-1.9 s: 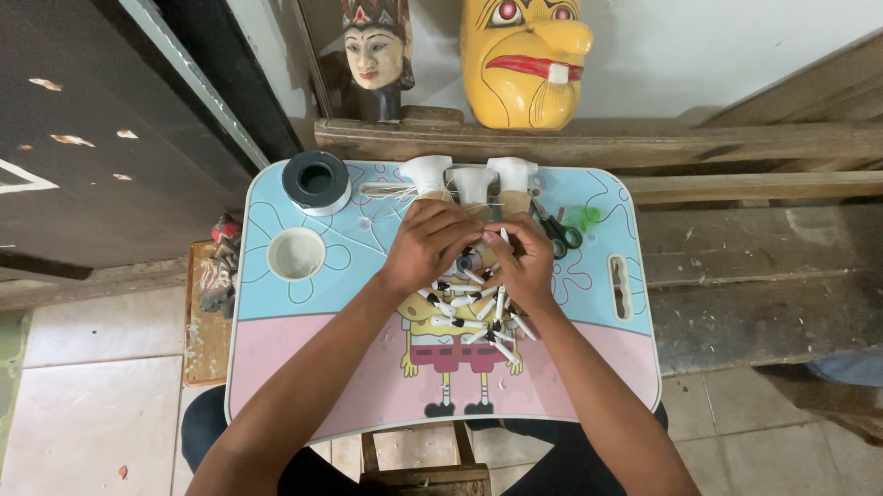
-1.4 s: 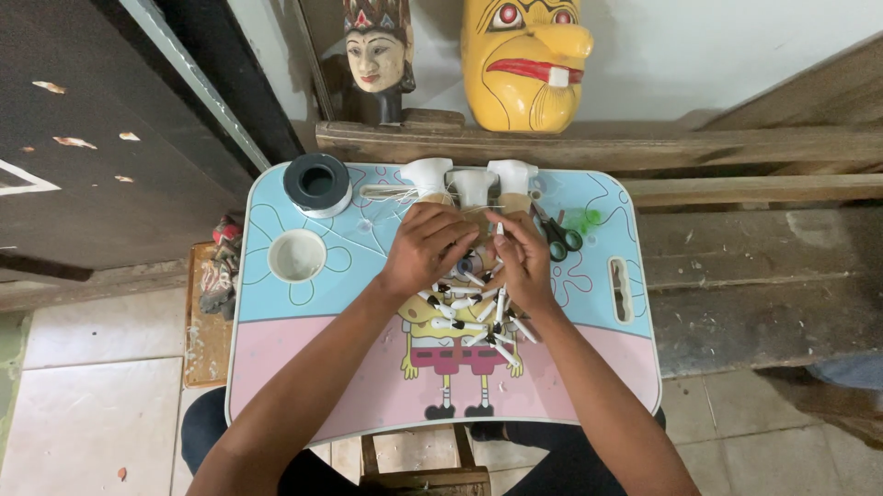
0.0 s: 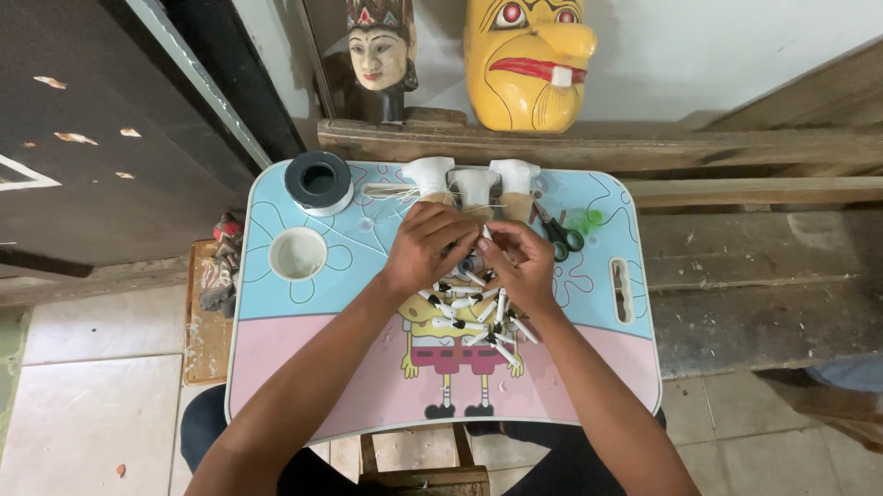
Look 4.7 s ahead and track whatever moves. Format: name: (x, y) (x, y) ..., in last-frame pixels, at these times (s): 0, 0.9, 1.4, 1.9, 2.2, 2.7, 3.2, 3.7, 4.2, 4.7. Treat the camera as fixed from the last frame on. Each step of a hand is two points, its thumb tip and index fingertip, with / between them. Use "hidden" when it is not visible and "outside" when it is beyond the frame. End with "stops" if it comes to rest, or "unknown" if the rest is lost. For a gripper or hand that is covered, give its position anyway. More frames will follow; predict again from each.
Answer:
left hand: (478, 231)/(478, 229) (478, 232)/(479, 230) (472, 231)/(477, 227) (479, 234)/(480, 229) (482, 235)/(482, 229) (486, 239)/(484, 233) (483, 237)/(485, 231) (484, 241)/(490, 234) (487, 248)/(494, 241) (486, 245)/(489, 236)
right hand: (482, 244)/(488, 225) (478, 242)/(482, 225) (477, 243)/(483, 226) (490, 231)/(489, 228) (501, 231)/(498, 228) (508, 231)/(503, 227) (507, 230)/(506, 225) (497, 236)/(506, 224) stops

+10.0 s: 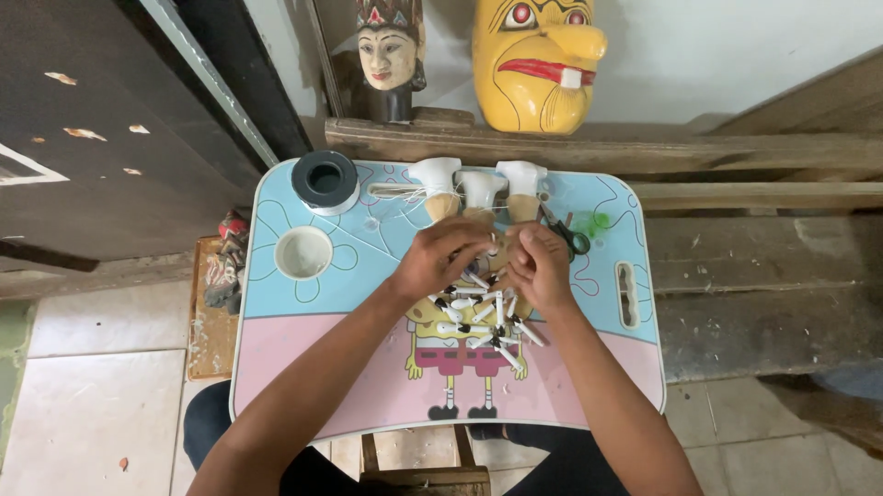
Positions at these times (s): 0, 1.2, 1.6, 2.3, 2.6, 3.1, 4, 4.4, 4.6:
left hand: (495, 245)/(500, 242) (486, 229)/(486, 227) (485, 229)/(486, 225) (486, 228)/(487, 223) (485, 227)/(487, 221) (483, 227)/(488, 220) (492, 245)/(499, 240) (489, 243)/(489, 229) (490, 242)/(489, 230)
right hand: (524, 233)/(512, 233) (547, 224)/(551, 229) (540, 228)/(543, 226) (512, 224)/(511, 221) (509, 224)/(507, 221) (509, 228)/(509, 223) (501, 231)/(500, 225) (498, 233)/(496, 231) (495, 234)/(494, 233)

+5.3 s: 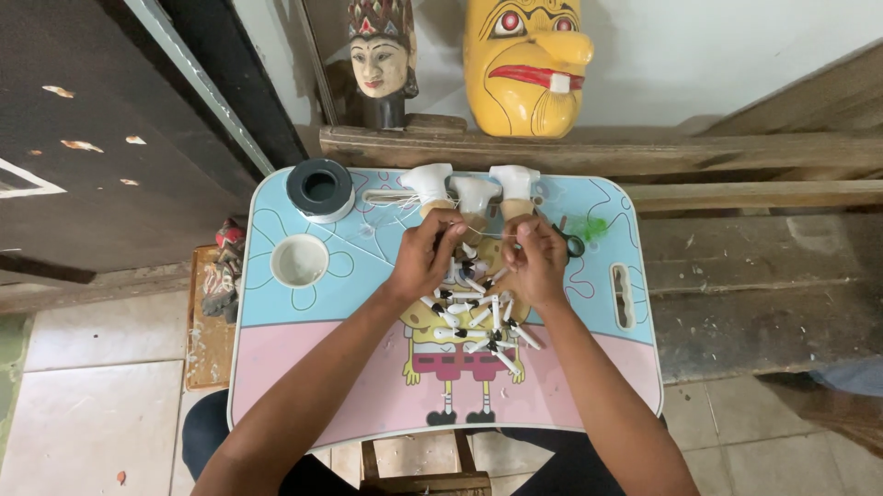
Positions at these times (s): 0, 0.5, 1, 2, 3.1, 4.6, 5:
left hand: (461, 229)/(466, 225) (478, 239)/(480, 234) (483, 241)/(489, 230) (479, 248)/(483, 235) (479, 243)/(481, 234) (469, 228)/(471, 224) (481, 241)/(484, 235)
right hand: (521, 225)/(520, 238) (493, 241)/(500, 227) (483, 248)/(483, 245) (478, 251)/(480, 255) (478, 247)/(480, 238) (489, 239)/(490, 232) (487, 238)/(488, 229)

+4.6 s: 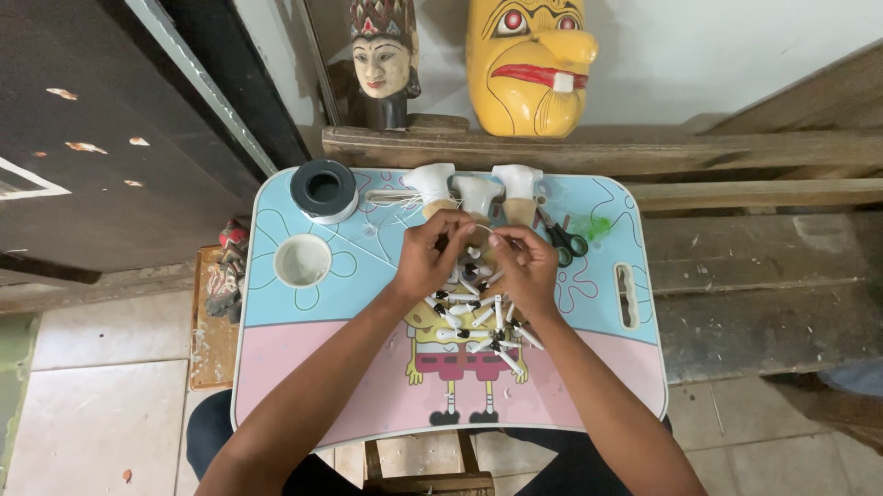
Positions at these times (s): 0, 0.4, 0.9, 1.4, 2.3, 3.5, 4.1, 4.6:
left hand: (471, 229)/(473, 225) (483, 243)/(486, 237) stops

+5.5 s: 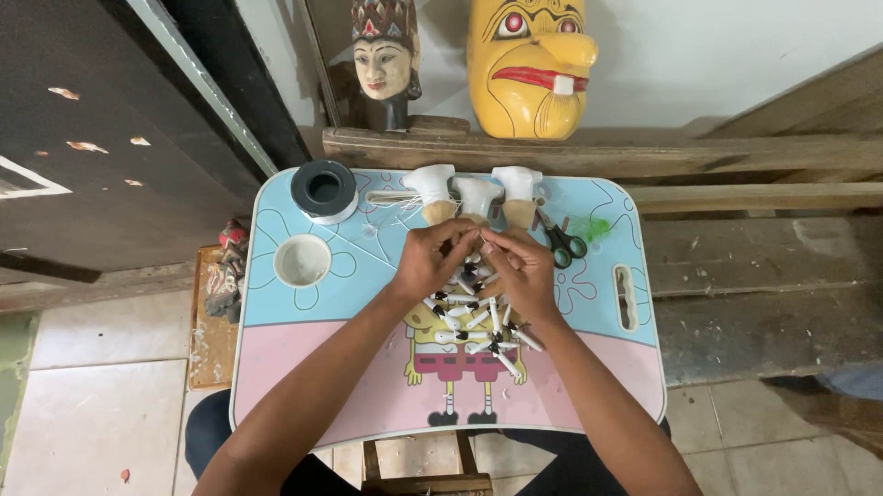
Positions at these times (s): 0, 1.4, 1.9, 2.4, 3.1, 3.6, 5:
small white puppet arm piece with black tip: hidden (472, 257) (469, 257) (471, 255) (494, 234) (512, 226) (453, 254)
left hand: (478, 234)/(481, 229) (471, 233)/(477, 229) (472, 229)/(473, 216) (480, 231)/(479, 216) (485, 240)/(489, 231) (467, 231)/(469, 228) (462, 222)/(464, 225)
right hand: (485, 248)/(482, 232) (484, 253)/(473, 242) (492, 245)/(494, 232) (470, 258)/(486, 222) (494, 240)/(512, 212) (512, 230)/(523, 210) (487, 243)/(486, 228)

